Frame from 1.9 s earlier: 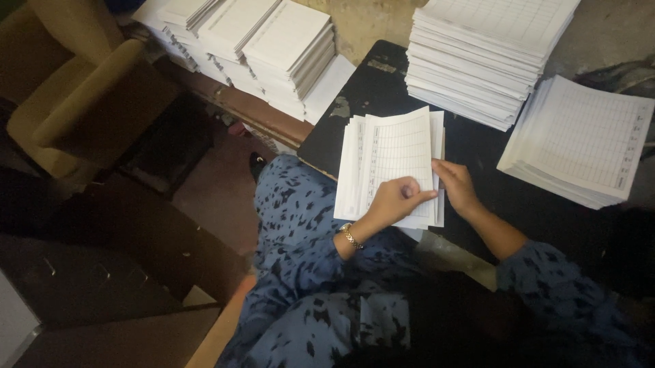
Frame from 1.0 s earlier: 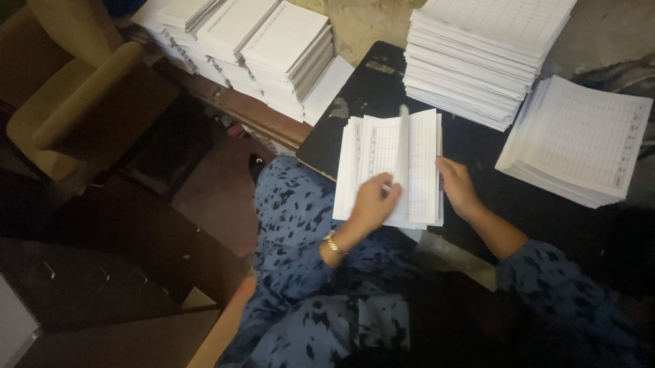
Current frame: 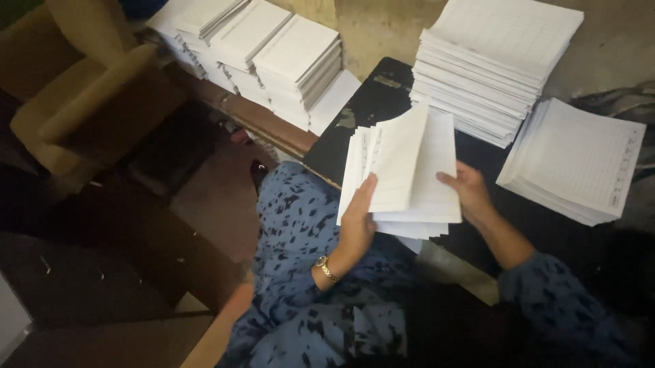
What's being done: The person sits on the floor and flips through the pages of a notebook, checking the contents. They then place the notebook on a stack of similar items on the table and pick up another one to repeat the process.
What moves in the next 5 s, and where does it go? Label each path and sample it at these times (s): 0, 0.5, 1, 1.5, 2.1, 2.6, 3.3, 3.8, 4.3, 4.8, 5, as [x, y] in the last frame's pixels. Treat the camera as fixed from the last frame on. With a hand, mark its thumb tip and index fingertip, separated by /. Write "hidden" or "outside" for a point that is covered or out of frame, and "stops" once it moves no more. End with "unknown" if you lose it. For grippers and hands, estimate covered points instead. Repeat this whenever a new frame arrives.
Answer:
bundle of ruled notebook pages: [397, 174] [389, 181] [395, 181] [393, 179] [392, 190] [394, 183] [396, 192] [396, 187] [440, 147] [435, 151] [436, 150]
left hand: [366, 210]/[375, 180] [393, 217]/[377, 192] [406, 228]/[393, 190] [392, 218]/[388, 186] [354, 199]/[366, 193] [372, 209]/[373, 203] [369, 211]/[363, 199] [375, 182]/[356, 168] [402, 159]/[382, 123] [417, 182]/[381, 113] [421, 191]/[378, 118]
right hand: [436, 174]/[441, 161] [509, 146]/[500, 134] [444, 165]/[435, 167] [424, 189]/[424, 160] [488, 149]/[495, 148] [443, 176]/[452, 155] [410, 202]/[426, 164] [411, 197]/[443, 156] [473, 150]/[495, 134] [453, 169]/[481, 132] [453, 167]/[472, 136]

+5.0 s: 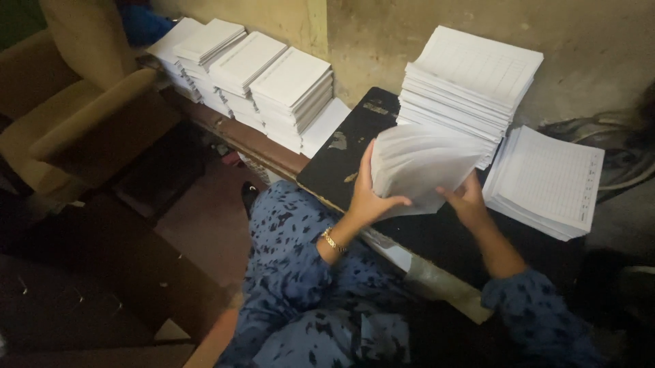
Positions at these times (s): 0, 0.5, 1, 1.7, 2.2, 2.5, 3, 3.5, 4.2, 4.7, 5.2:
bundle of ruled notebook pages: [423, 170] [423, 174] [423, 168] [423, 167] [423, 168] [423, 166] [423, 167] [421, 172] [421, 173] [375, 174] [387, 192]
left hand: [410, 205]/[370, 139] [407, 185]/[377, 137] [348, 169]/[374, 129] [354, 154]/[384, 113] [358, 157]/[376, 120] [358, 194]/[370, 122] [393, 189]/[376, 137] [383, 184]/[381, 158] [382, 170]/[376, 163] [362, 165]/[362, 162] [379, 182]/[379, 189]
right hand: [438, 186]/[455, 159] [440, 181]/[453, 166] [444, 181]/[458, 169] [446, 181]/[455, 172] [445, 182]/[455, 174] [444, 179]/[455, 171] [445, 177]/[455, 173] [448, 178]/[457, 166] [452, 175]/[459, 164] [443, 203]/[457, 200] [392, 190]/[391, 180]

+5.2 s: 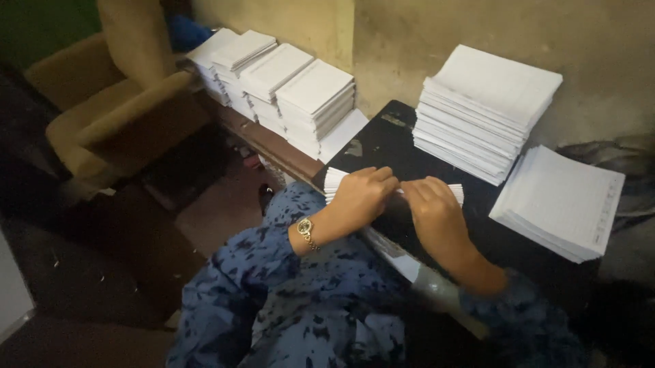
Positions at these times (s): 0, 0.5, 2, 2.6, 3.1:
bundle of ruled notebook pages: [396, 196] [390, 203] [378, 197] [390, 194] [389, 190]
left hand: [389, 186]/[388, 193] [382, 189]/[377, 195] [369, 185]/[365, 189] [389, 183]/[388, 188] [372, 182]/[375, 176]
right hand: [402, 196]/[401, 186] [409, 194]/[404, 192] [420, 187]/[417, 186] [406, 184]/[404, 181] [410, 179]/[407, 183]

